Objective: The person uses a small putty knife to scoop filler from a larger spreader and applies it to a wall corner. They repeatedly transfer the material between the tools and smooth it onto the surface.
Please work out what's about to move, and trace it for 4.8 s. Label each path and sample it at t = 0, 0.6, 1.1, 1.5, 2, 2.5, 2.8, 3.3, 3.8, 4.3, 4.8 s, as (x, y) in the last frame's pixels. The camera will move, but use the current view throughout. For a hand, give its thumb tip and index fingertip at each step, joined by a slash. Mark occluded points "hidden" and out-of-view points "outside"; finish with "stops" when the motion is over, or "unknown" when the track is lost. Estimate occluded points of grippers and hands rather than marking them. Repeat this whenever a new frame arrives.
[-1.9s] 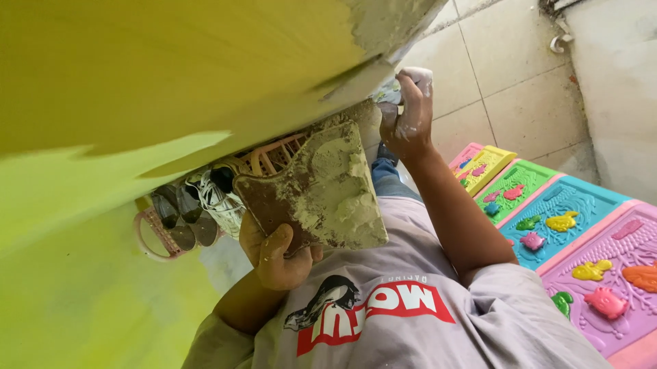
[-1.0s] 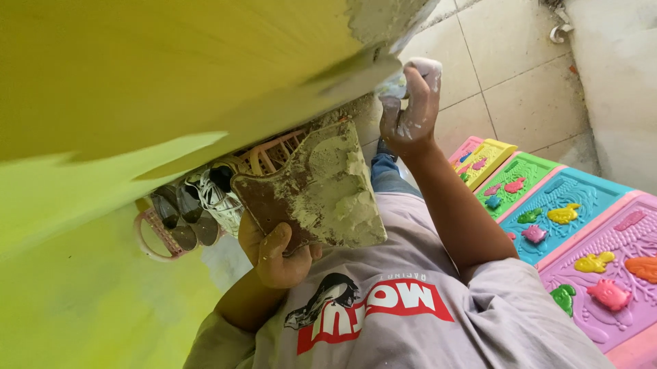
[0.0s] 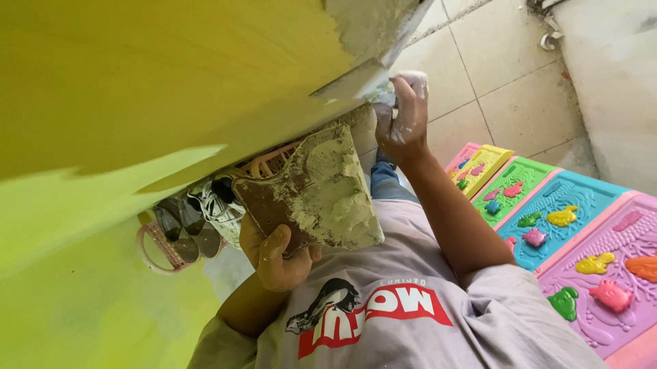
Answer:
small metal putty knife: (371, 88) (372, 90) (372, 83) (370, 82) (364, 80) (368, 85) (367, 78) (369, 81) (372, 86) (372, 82) (370, 70)
left hand: (282, 226)/(283, 195) (278, 221)/(272, 188) (276, 226)/(281, 191) (297, 228)/(275, 232) (294, 231)/(278, 234) (291, 238)/(284, 235) (299, 227)/(272, 233) (277, 227)/(274, 195) (294, 236)/(285, 231) (304, 227)/(280, 226) (278, 223)/(274, 189)
right hand: (380, 95)/(392, 73) (380, 102)/(395, 79) (379, 99)/(393, 69) (377, 96)/(391, 65) (377, 91)/(385, 63) (374, 95)/(387, 64) (380, 89)/(391, 59) (376, 94)/(388, 63) (379, 95)/(391, 70) (383, 91)/(393, 66) (378, 87)/(390, 51)

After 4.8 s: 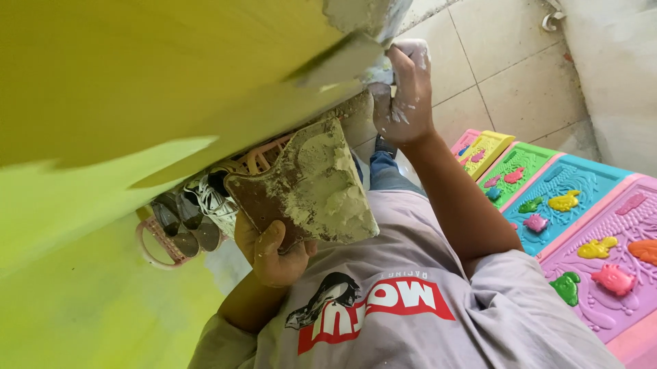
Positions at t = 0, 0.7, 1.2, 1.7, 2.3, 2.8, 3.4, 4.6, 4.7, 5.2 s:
small metal putty knife: (365, 66) (371, 71) (368, 62) (366, 63) (370, 75) (372, 69) (362, 75) (361, 72) (367, 82) (370, 69)
left hand: (276, 222)/(272, 188) (300, 231)/(282, 227) (306, 225)/(278, 227) (283, 228)/(275, 194) (281, 219)/(282, 195) (286, 218)/(291, 191) (279, 222)/(287, 189) (272, 223)/(271, 186) (272, 224)/(273, 190) (288, 227)/(271, 221)
right hand: (375, 83)/(386, 46) (379, 84)/(392, 54) (377, 77)/(390, 41) (375, 77)/(387, 46) (379, 84)/(389, 58) (382, 83)/(392, 53) (372, 83)/(382, 59) (372, 80)/(382, 58) (379, 87)/(389, 63) (380, 79)/(390, 51)

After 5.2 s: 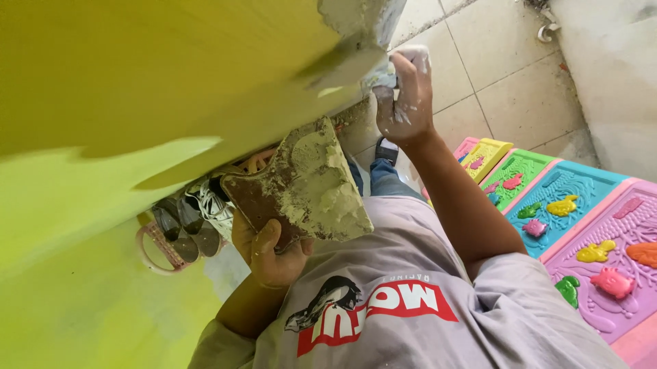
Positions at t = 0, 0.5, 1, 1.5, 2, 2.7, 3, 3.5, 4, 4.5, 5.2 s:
wide brown filler spreader: (298, 184) (301, 189) (301, 193) (315, 185) (349, 189) (310, 179) (315, 175) (293, 180) (329, 171) (355, 163) (354, 151)
small metal putty knife: (370, 72) (368, 69) (367, 81) (414, 128) (411, 186) (422, 146) (419, 174) (386, 195) (416, 168) (430, 175) (444, 172)
left hand: (289, 226)/(273, 219) (302, 227)/(274, 228) (275, 227)/(274, 196) (291, 220)/(293, 187) (322, 219)/(328, 184) (288, 216)/(278, 179) (287, 203)/(286, 173) (260, 203)/(268, 167) (308, 196)/(310, 174) (342, 191)/(342, 181) (350, 176)/(348, 162)
right hand: (379, 82)/(388, 55) (378, 84)/(390, 53) (376, 90)/(387, 65) (408, 151)/(401, 136) (413, 183)/(406, 163) (419, 182)/(407, 191) (423, 208)/(404, 207) (418, 205)/(412, 219) (430, 215)/(419, 206) (452, 229)/(443, 216) (471, 224)/(479, 193)

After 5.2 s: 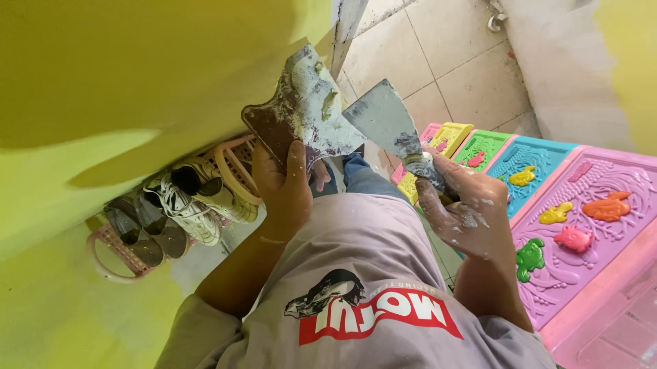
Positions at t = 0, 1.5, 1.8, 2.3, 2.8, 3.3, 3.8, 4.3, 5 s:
wide brown filler spreader: (302, 116) (322, 98) (330, 87) (324, 84) (323, 99) (317, 102) (321, 104) (325, 111) (321, 111)
small metal putty knife: (393, 130) (424, 76) (434, 36) (430, 59) (416, 65) (403, 53) (389, 54) (373, 56) (359, 40)
left hand: (300, 143)/(296, 129) (318, 124)/(313, 113) (327, 116)/(320, 102) (312, 115)/(308, 98) (305, 129)/(290, 101) (299, 134)/(289, 115) (302, 134)/(297, 114) (306, 132)/(301, 111) (299, 128)/(298, 112)
right hand: (423, 180)/(428, 148) (456, 107)/(440, 131) (461, 75)/(431, 94) (430, 107)/(431, 95) (410, 95)/(412, 90) (400, 80)/(415, 69) (390, 87)/(408, 75) (381, 84)/(400, 66) (368, 68)/(384, 44)

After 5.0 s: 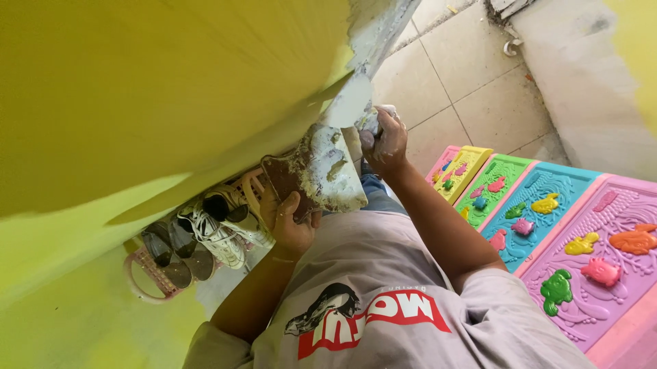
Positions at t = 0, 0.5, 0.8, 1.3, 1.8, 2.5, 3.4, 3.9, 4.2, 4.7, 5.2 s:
wide brown filler spreader: (315, 174) (312, 180) (312, 182) (313, 182) (316, 184) (306, 171) (296, 172) (289, 180) (301, 175) (314, 170) (322, 166)
small metal putty knife: (352, 106) (349, 95) (355, 105) (354, 107) (353, 110) (386, 151) (398, 175) (420, 159) (428, 189) (413, 184) (410, 170)
left hand: (293, 191)/(294, 175) (294, 203)/(293, 188) (291, 207)/(293, 191) (293, 206)/(297, 192) (294, 208)/(297, 193) (281, 200)/(283, 177) (265, 199)/(267, 166) (264, 214)/(264, 180) (278, 215)/(274, 186) (301, 200)/(297, 176) (311, 194)/(308, 169)
right hand: (361, 131)/(377, 109) (356, 113)/(374, 91) (360, 123)/(378, 99) (357, 121)/(374, 99) (361, 124)/(371, 102) (368, 147)/(374, 131) (416, 188)/(405, 211) (463, 178)/(438, 201) (476, 227)/(461, 215) (459, 222)/(453, 202) (457, 206)/(439, 205)

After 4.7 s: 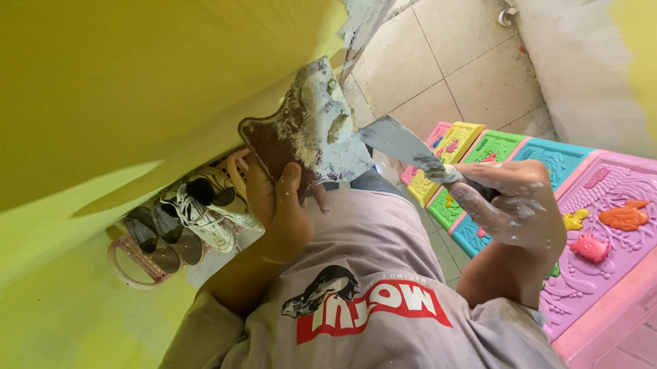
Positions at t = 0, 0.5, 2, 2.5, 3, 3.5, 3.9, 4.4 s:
wide brown filler spreader: (306, 132) (314, 128) (324, 118) (322, 116) (319, 117) (321, 108) (308, 127) (311, 128)
small metal putty knife: (409, 150) (405, 136) (403, 136) (388, 136) (406, 72) (403, 52) (383, 53) (364, 45)
left hand: (293, 164)/(288, 139) (303, 158)/(300, 132) (308, 143)/(305, 111) (315, 135)/(316, 109) (300, 139)/(301, 121) (299, 137)/(296, 113) (289, 165)/(286, 142) (287, 160)/(289, 139)
right hand: (456, 187)/(450, 167) (453, 171)/(436, 171) (442, 182)/(436, 172) (431, 169)/(422, 188) (425, 120)/(396, 113) (407, 96)/(404, 87) (394, 86)/(411, 64) (382, 74)/(403, 44)

